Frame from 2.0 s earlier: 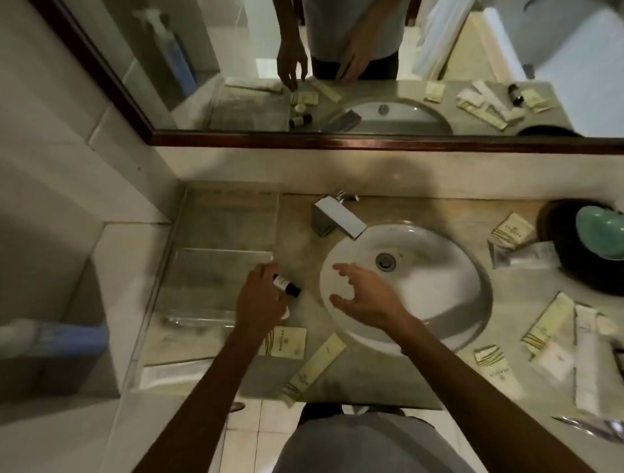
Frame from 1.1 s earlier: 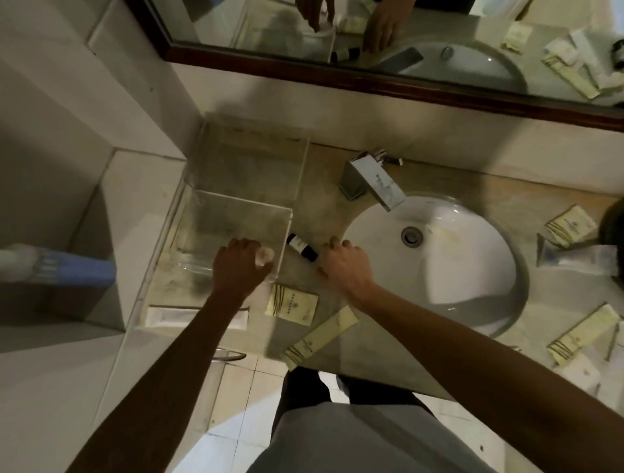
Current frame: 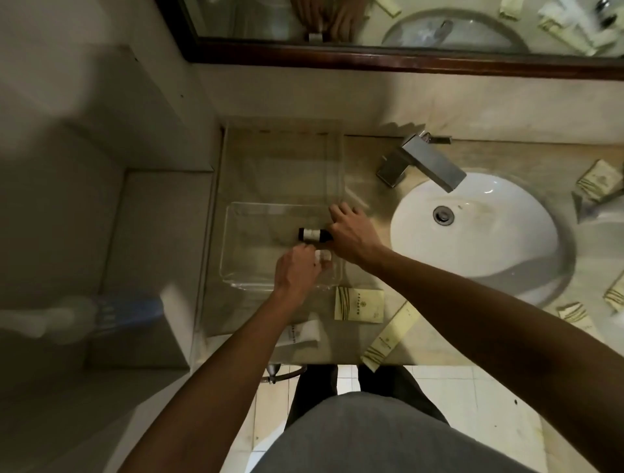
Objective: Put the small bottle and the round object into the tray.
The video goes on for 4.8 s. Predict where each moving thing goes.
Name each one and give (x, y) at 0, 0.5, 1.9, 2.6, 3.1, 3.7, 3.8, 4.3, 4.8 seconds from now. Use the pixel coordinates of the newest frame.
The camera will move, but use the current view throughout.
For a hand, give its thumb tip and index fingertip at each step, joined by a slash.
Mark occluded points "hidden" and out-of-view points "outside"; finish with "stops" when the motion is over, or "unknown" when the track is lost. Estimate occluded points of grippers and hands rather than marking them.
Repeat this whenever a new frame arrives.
small dark bottle with white label: (314, 235) (317, 229) (317, 229) (317, 229) (321, 229) (316, 218) stops
small round white soap: (323, 257) (321, 244) (322, 246) (322, 246) (316, 245) (322, 264) hidden hidden hidden
long yellow striped packet: (390, 335) (390, 335) (387, 337) (278, 270) (275, 264) stops
left hand: (324, 256)/(313, 259) (325, 245)/(312, 243) (378, 338)/(380, 327) (267, 273)/(267, 262) (312, 245)/(315, 224) (299, 242)/(303, 226) (283, 264)/(287, 250) (375, 276)/(379, 239) (607, 319)/(613, 285)
right hand: (324, 244)/(329, 231) (346, 247)/(343, 227) (394, 333)/(392, 316) (353, 278)/(352, 263) (321, 258)/(317, 241) (321, 272)/(322, 254) (312, 276)/(311, 254) (390, 263)/(395, 242) outside

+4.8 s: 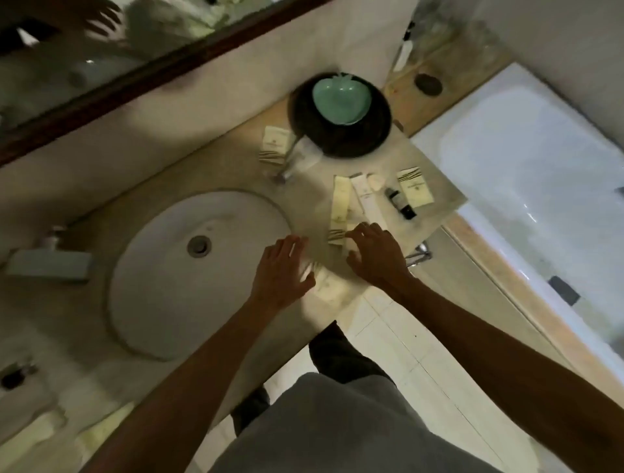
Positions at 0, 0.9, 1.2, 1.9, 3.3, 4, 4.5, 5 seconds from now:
small dark bottle with white label: (401, 203) (397, 198) (391, 196) (124, 342) (13, 396) (11, 400) (13, 395) (22, 391)
small round white soap: (376, 181) (376, 183) (377, 182) hidden (16, 417) (32, 409) (32, 409) (24, 414)
left hand: (311, 276)/(303, 241) (379, 191)/(377, 175) (378, 188)/(376, 175) (88, 338)/(63, 339) (22, 414)/outside outside outside outside
right hand: (354, 257)/(352, 239) (394, 204)/(392, 191) (385, 199)/(387, 194) (115, 356)/(116, 343) (18, 409)/outside (35, 422)/(23, 405) (29, 422)/(17, 409) (40, 439)/(20, 423)

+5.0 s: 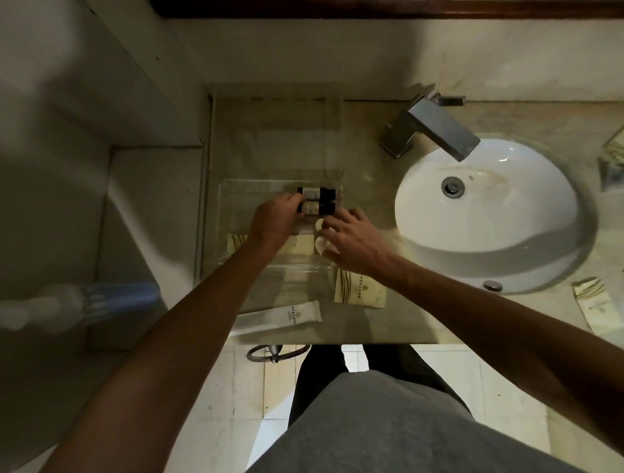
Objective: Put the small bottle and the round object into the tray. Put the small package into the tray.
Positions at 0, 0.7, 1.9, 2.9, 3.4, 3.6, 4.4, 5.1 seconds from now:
razor in translucent wrapper: (612, 176) (612, 176) outside (271, 198) (266, 200) (268, 198) (284, 200) (284, 200)
long yellow striped packet: outside outside (617, 231) (346, 254) (322, 246) (299, 231) (293, 233) (293, 233)
left hand: (300, 212)/(300, 200) (521, 242)/(524, 207) (615, 194)/outside (279, 221)/(261, 187) (248, 210)/(244, 197) (247, 206)/(244, 191) (277, 227)/(276, 202) (586, 268)/(595, 241)
right hand: (326, 253)/(319, 231) (547, 242)/(561, 221) outside (343, 263)/(348, 243) (318, 255)/(326, 235) (294, 240)/(306, 220) (310, 229)/(310, 208) (611, 298)/outside

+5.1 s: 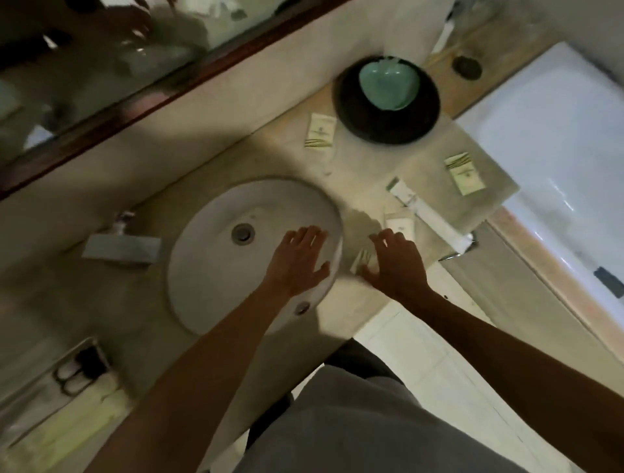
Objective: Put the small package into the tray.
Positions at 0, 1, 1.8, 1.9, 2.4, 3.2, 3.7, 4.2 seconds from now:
long white tube-like packet: (430, 216) (417, 204) stops
small white packet in clear wrapper: (400, 226) (400, 226) (382, 218) (384, 218) (376, 210) (368, 216) (377, 211) (329, 227)
small yellow striped sachet: (365, 262) (365, 262) (372, 268) (365, 273) (393, 174) (381, 178) (376, 181) (366, 198)
small yellow striped sachet: (465, 174) (465, 174) (465, 174) (465, 174) (465, 174) (438, 154) (375, 180) (364, 196)
left hand: (325, 265)/(322, 236) (398, 242)/(382, 215) (377, 235)/(374, 207) (379, 233)/(378, 208) (362, 224)/(367, 204) (352, 177)/(345, 158) (371, 228)/(374, 200) (328, 245)/(329, 222)
right hand: (364, 269)/(374, 241) (424, 217)/(431, 214) (379, 280)/(388, 257) (371, 294)/(377, 262) (396, 187)/(403, 161) (432, 170)/(453, 150) (380, 195)/(381, 168) (365, 219)/(371, 188)

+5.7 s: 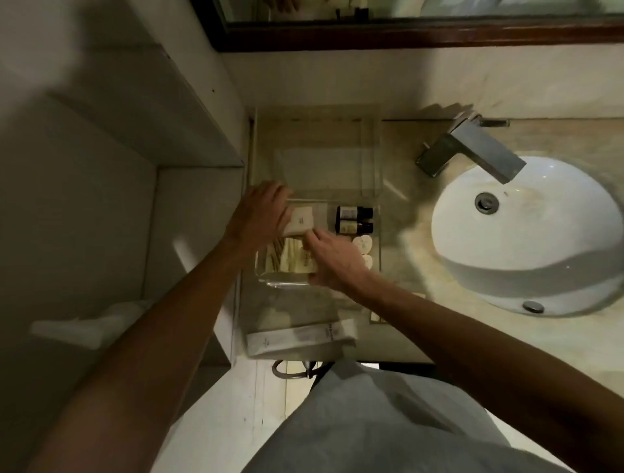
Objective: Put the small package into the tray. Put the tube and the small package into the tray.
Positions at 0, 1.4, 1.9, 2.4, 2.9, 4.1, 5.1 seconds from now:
long white tube-like packet: outside outside outside outside outside outside (408, 288)
small yellow striped sachet: (298, 254) (334, 255) (334, 255) hidden hidden hidden hidden
small yellow striped sachet: hidden (416, 308) (414, 304) (330, 261) (309, 260) hidden hidden
small yellow striped sachet: outside outside outside outside outside outside (368, 252)
left hand: (291, 208)/(286, 194) (326, 281)/(328, 253) (341, 274)/(342, 244) (300, 272)/(296, 243) (407, 259)/(407, 219) outside (372, 276)/(371, 232)
right hand: (312, 278)/(304, 236) (418, 339)/(421, 296) (416, 329)/(423, 291) (344, 277)/(337, 241) (444, 261)/(464, 222) outside (453, 299)/(454, 285)

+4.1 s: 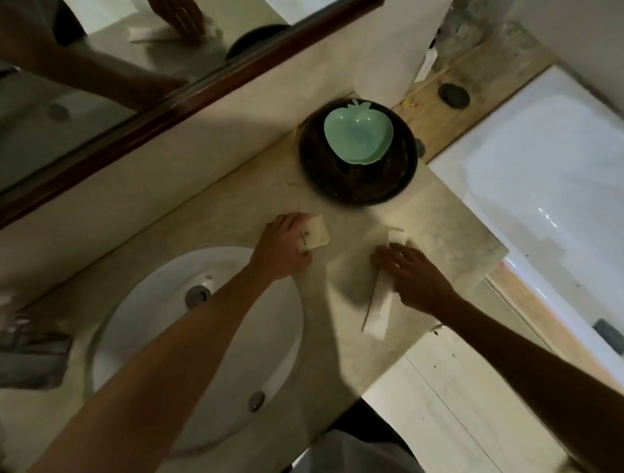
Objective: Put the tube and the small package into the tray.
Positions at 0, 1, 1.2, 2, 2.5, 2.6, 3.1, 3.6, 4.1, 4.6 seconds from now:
long white tube-like packet: (385, 285) outside outside outside stops
small yellow striped sachet: (310, 234) outside outside outside outside outside hidden hidden hidden hidden
left hand: (307, 253)/(305, 215) outside outside outside outside outside outside outside outside outside
right hand: (403, 293)/(380, 260) outside outside outside outside outside outside outside outside outside

